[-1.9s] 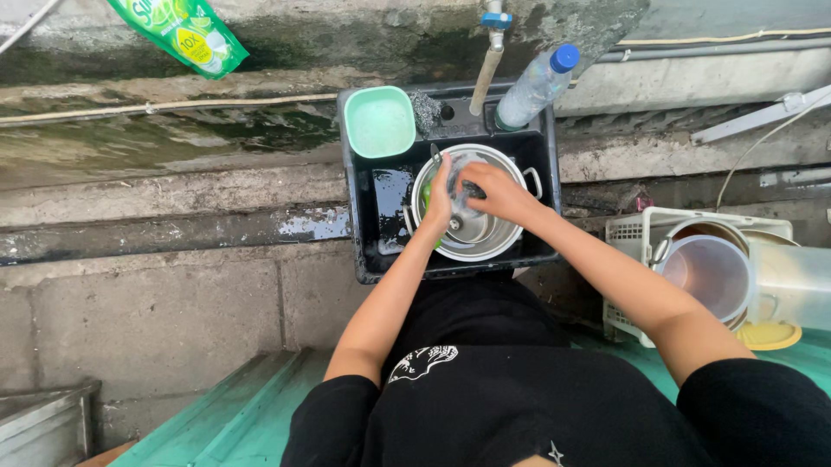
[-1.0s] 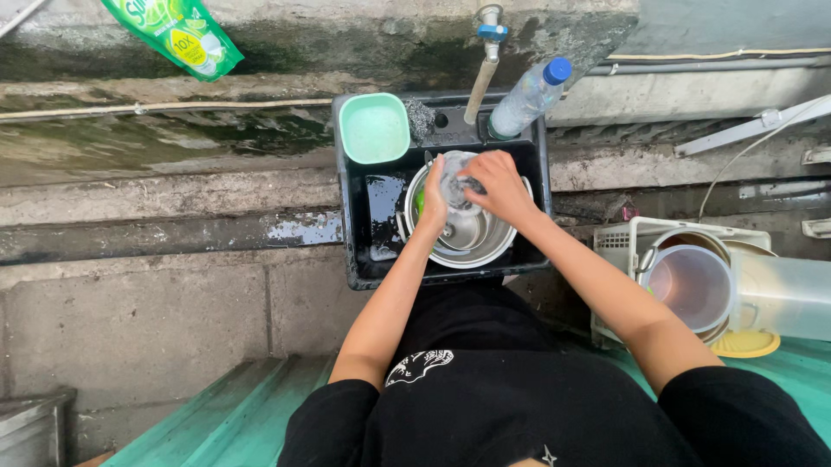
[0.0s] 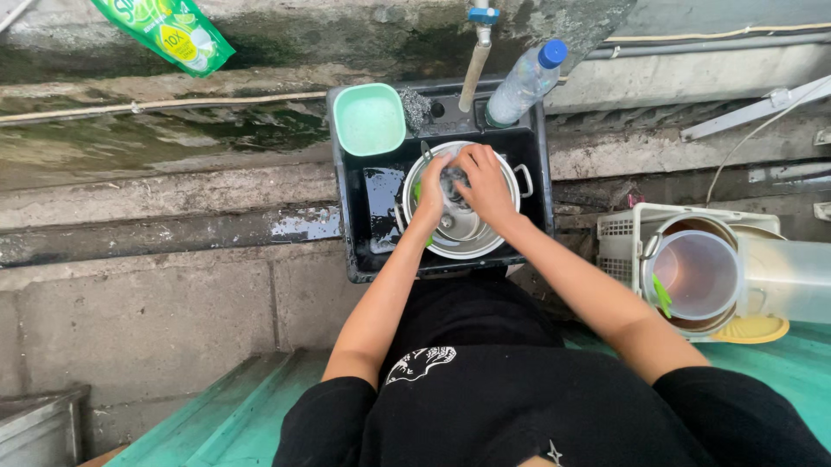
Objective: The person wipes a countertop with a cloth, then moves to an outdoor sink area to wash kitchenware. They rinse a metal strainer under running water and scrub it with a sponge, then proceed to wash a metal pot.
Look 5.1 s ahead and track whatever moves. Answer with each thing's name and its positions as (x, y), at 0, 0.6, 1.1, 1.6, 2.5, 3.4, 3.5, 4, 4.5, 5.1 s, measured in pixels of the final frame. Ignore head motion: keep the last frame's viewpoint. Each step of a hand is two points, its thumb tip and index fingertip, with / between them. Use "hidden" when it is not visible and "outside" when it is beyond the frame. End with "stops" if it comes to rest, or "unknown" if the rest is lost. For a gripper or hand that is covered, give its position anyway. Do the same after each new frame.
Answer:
dark soapy scrubbing sponge: (461, 176) (449, 179) (462, 188) (460, 182) (467, 196) (482, 202) (488, 187) (473, 163) (453, 188) (475, 172)
left hand: (443, 158)/(456, 158) (431, 153)/(446, 152) (433, 160)/(451, 160) (433, 161)/(448, 156) (430, 157)/(447, 155) (436, 154)/(454, 155) (439, 154)/(458, 156) (440, 155)/(462, 165) (427, 152)/(467, 147) (457, 155)/(474, 153)
right hand: (456, 188)/(455, 169) (454, 196)/(443, 180) (461, 201)/(452, 187) (458, 194)/(453, 179) (461, 203)/(453, 188) (470, 197)/(471, 188) (476, 187)/(478, 179) (460, 162)/(463, 146) (452, 200)/(445, 183) (463, 179)/(465, 170)

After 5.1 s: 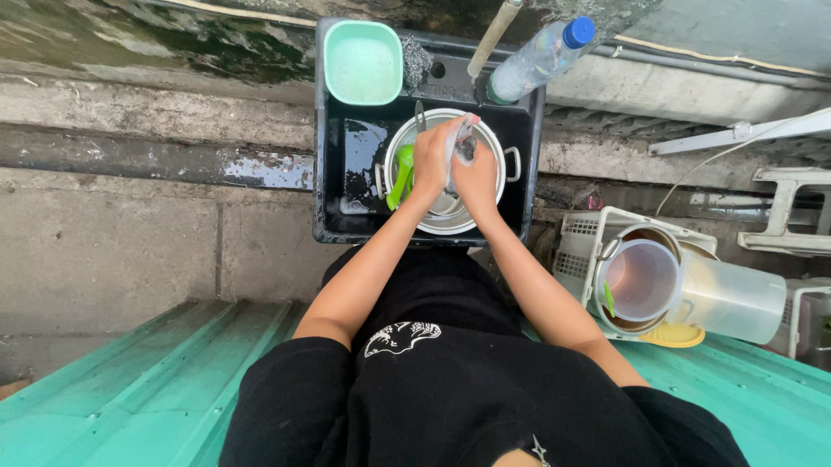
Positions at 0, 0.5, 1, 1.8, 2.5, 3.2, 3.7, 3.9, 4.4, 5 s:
small clear glass cup: (456, 149) (453, 135) (448, 138) (455, 140) (447, 149) (465, 137) (477, 147) (480, 130) (471, 137) (474, 145)
dark soapy scrubbing sponge: (466, 147) (469, 152) (518, 129) (470, 142) (492, 128) (506, 121) (501, 115) (514, 122) (493, 145) (496, 151)
left hand: (451, 124)/(468, 126) (440, 120)/(454, 109) (433, 122)/(441, 125) (455, 146)/(454, 136) (423, 132)/(436, 129) (448, 117)/(452, 117) (452, 129)/(461, 139) (458, 119)/(463, 134) (440, 121)/(455, 126) (448, 133)/(457, 144)
right hand: (452, 151)/(456, 142) (456, 147)/(451, 135) (498, 129)/(500, 124) (471, 132)/(476, 121) (475, 124)/(478, 115) (500, 112)/(495, 109) (505, 102)/(494, 102) (510, 118)/(502, 118) (505, 125)/(495, 118) (500, 137)/(487, 130)

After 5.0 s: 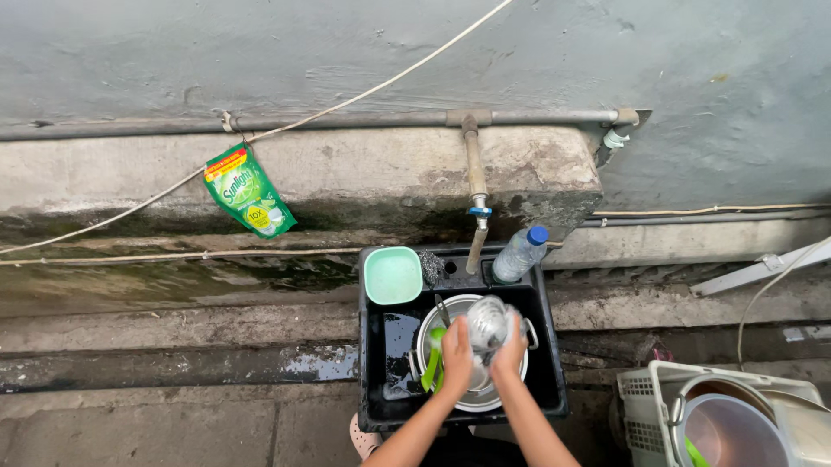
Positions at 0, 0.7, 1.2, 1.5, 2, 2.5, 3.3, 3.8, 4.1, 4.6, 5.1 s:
small clear glass cup: (487, 323) (485, 334) (488, 340) (486, 332) (487, 357) (479, 349) (479, 297) (488, 314) (484, 324) (487, 328) (484, 319)
dark soapy scrubbing sponge: (512, 324) (517, 310) (509, 305) (516, 312) (496, 311) (485, 310) (501, 330) (531, 313) (517, 301) (514, 298) (510, 306)
left hand: (462, 317)/(473, 324) (480, 309)/(482, 325) (489, 311)/(485, 327) (488, 304)/(483, 318) (482, 308)/(475, 330) (483, 310)/(467, 331) (456, 287)/(466, 290) (460, 290)/(471, 312) (478, 293)/(483, 313) (487, 300)/(477, 321) (469, 293)/(477, 315)
right hand: (511, 313)/(499, 308) (510, 307)/(507, 311) (506, 298)/(508, 302) (506, 303)/(509, 304) (492, 303)/(497, 298) (483, 301)/(488, 295) (519, 301)/(504, 292) (520, 305)/(520, 298) (508, 294)/(507, 293) (506, 291)/(507, 295) (501, 302)/(505, 285)

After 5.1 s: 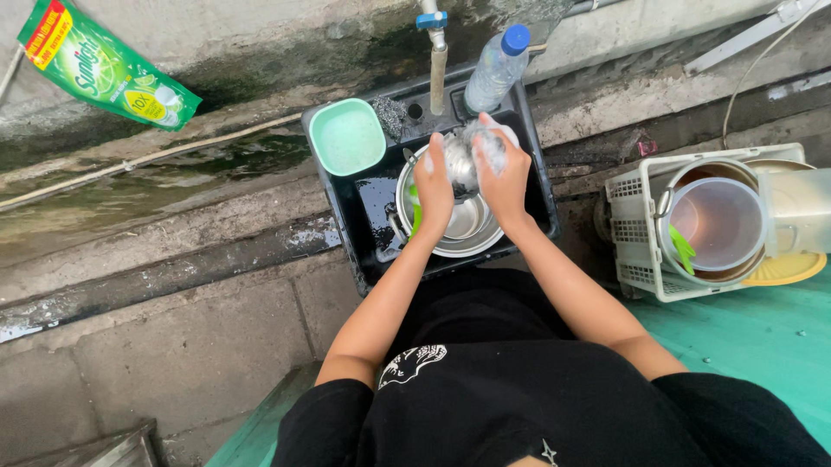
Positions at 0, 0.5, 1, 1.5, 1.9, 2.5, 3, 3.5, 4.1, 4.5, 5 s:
small clear glass cup: (460, 165) (459, 169) (465, 174) (461, 175) (476, 175) (479, 168) (478, 155) (475, 159) (474, 160) (468, 174) (469, 173)
dark soapy scrubbing sponge: (487, 144) (479, 155) (488, 185) (496, 151) (511, 144) (520, 148) (524, 141) (516, 153) (515, 154) (508, 142) (508, 147)
left hand: (438, 139)/(451, 162) (434, 149)/(463, 150) (435, 152)/(459, 153) (438, 147)/(454, 166) (478, 145)/(470, 161) (467, 144)/(465, 158) (451, 129)/(457, 154) (438, 142)/(455, 162) (438, 143)/(453, 165) (448, 147)/(452, 173) (456, 138)/(457, 163)
right hand: (476, 142)/(477, 120) (460, 165)/(459, 146) (462, 177)/(470, 179) (477, 142)/(476, 143) (498, 124)/(491, 138) (515, 126)/(505, 127) (519, 120)/(512, 115) (516, 131)/(510, 123) (506, 132)/(501, 127) (496, 127)/(492, 131) (508, 127)/(500, 130)

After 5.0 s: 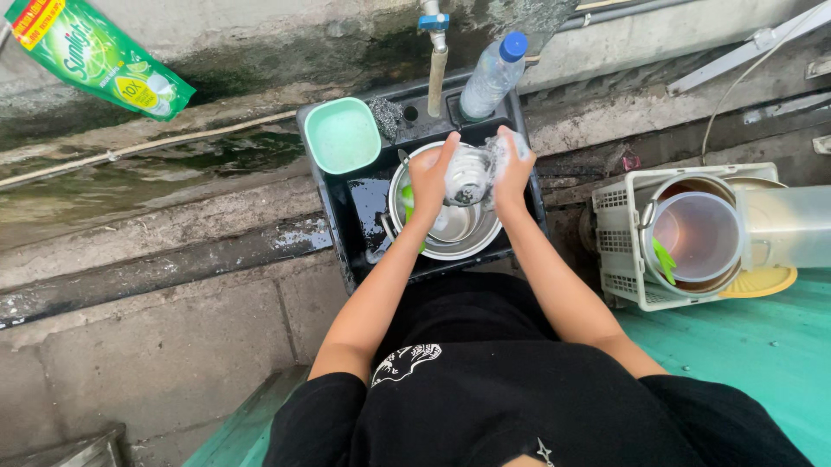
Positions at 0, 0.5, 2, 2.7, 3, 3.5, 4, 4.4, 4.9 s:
small clear glass cup: (465, 175) (451, 164) (443, 175) (446, 170) (442, 171) (446, 171) (442, 164) (447, 171) (451, 176)
dark soapy scrubbing sponge: (504, 152) (490, 153) (454, 163) (455, 158) (452, 178) (453, 169) (448, 171) (455, 183) (456, 174)
left hand: (454, 140)/(454, 165) (424, 139)/(464, 142) (422, 151)/(452, 155) (428, 139)/(450, 144) (420, 140)/(446, 146) (425, 146)/(451, 152) (421, 135)/(446, 140) (430, 139)/(452, 146) (438, 146)/(459, 152)
right hand: (504, 131)/(497, 135) (507, 136)/(484, 136) (440, 177)/(443, 151) (453, 175)/(450, 154) (444, 186)/(440, 164) (451, 182)/(446, 166) (438, 187)/(436, 167) (446, 195)/(441, 176) (453, 193)/(449, 174)

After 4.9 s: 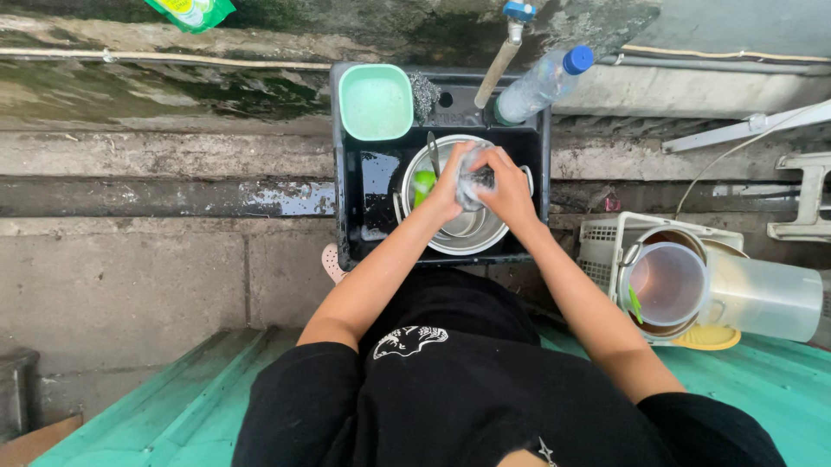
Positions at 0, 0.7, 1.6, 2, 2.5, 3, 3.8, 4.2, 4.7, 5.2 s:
small clear glass cup: (473, 178) (477, 166) (474, 172) (473, 178) (466, 173) (477, 171) (472, 184) (482, 187) (496, 184) (471, 179)
dark soapy scrubbing sponge: (483, 176) (499, 184) (487, 159) (483, 166) (468, 198) (487, 198) (494, 161) (502, 170) (509, 168) (512, 167)
left hand: (468, 145)/(485, 156) (462, 132)/(486, 144) (463, 146)/(490, 151) (466, 146)/(493, 155) (454, 151)/(470, 158) (458, 150)/(472, 149) (469, 185)/(472, 168) (473, 188)/(487, 170) (482, 204)/(495, 181) (453, 159)/(457, 155)
right hand: (474, 193)/(477, 174) (484, 191)/(488, 167) (490, 174)/(501, 143) (482, 167)/(493, 149) (455, 202)/(470, 173) (488, 185)/(487, 168) (491, 159)/(492, 138) (497, 162)/(499, 160) (528, 152)/(511, 157) (509, 159)/(506, 157)

